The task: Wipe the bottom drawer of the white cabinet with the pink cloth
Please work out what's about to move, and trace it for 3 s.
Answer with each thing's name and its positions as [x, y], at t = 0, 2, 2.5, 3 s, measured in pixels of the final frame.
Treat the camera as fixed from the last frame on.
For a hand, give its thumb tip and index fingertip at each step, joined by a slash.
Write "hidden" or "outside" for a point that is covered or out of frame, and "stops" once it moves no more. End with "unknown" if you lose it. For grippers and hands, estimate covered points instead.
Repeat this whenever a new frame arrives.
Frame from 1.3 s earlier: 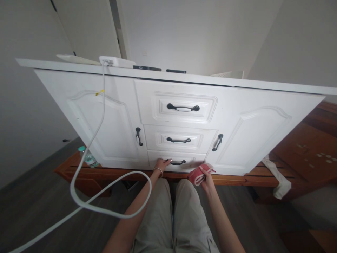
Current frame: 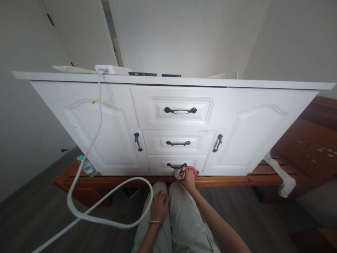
pink cloth: [184, 172] hidden [200, 212] hidden

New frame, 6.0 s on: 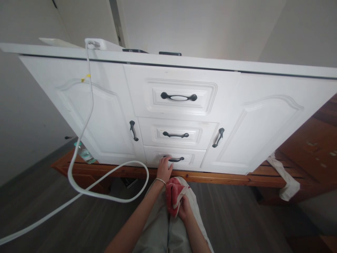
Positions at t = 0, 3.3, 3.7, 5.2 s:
pink cloth: [175, 195] [168, 156] [159, 182] [187, 169]
white drawer with black handle: [174, 158] [170, 201] stops
left hand: [172, 164]/[172, 159] [160, 212]/[163, 213] stops
right hand: [178, 190]/[172, 189] [171, 164]/[168, 165] [161, 178]/[156, 179] [190, 175]/[188, 176]

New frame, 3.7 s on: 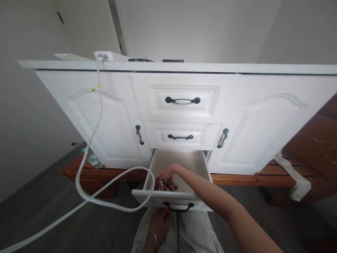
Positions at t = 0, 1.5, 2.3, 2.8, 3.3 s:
pink cloth: [166, 184] [193, 171] [184, 178] [156, 167] [151, 185]
right hand: [168, 180]/[163, 182] [196, 177]/[194, 177] [184, 177]/[182, 176] [157, 168]/[153, 163] [163, 190]/[154, 191]

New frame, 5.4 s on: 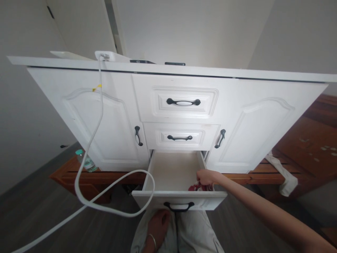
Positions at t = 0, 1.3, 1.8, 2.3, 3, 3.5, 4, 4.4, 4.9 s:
pink cloth: [200, 188] hidden [181, 200] [180, 198] [194, 177] [167, 155] [180, 170] [192, 160] [172, 201]
white drawer with black handle: [179, 203] [179, 170] [178, 161] stops
left hand: [166, 216]/[170, 216] [174, 174]/[175, 175] [173, 163]/[175, 165] [170, 179]/[171, 173] [169, 194]/[172, 194] [170, 193]/[172, 194] [168, 193]/[171, 194] [169, 192]/[171, 193] [167, 193]/[168, 192]

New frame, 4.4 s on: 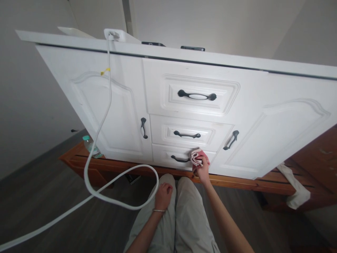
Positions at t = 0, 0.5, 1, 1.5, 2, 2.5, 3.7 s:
pink cloth: [196, 159] [172, 198] [172, 198] [172, 196] [172, 196] [175, 198] [175, 199]
right hand: [195, 164]/[195, 159] [179, 197]/[176, 193] [179, 192]/[175, 192] stops

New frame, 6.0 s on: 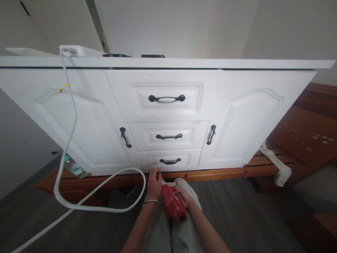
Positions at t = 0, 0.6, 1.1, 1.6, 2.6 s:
pink cloth: [173, 201] [172, 203] [173, 204] [176, 211] [160, 232]
white drawer with black handle: [170, 160] [170, 160] [170, 164] [170, 184] [169, 205]
left hand: [159, 174]/[162, 169] [167, 172]/[167, 162] [167, 174]/[167, 167] [168, 195]/[166, 187] [149, 215]/[151, 216]
right hand: [173, 193]/[170, 196] [173, 193]/[169, 195] [173, 194]/[170, 196] [171, 198]/[168, 198] [168, 252]/[161, 240]

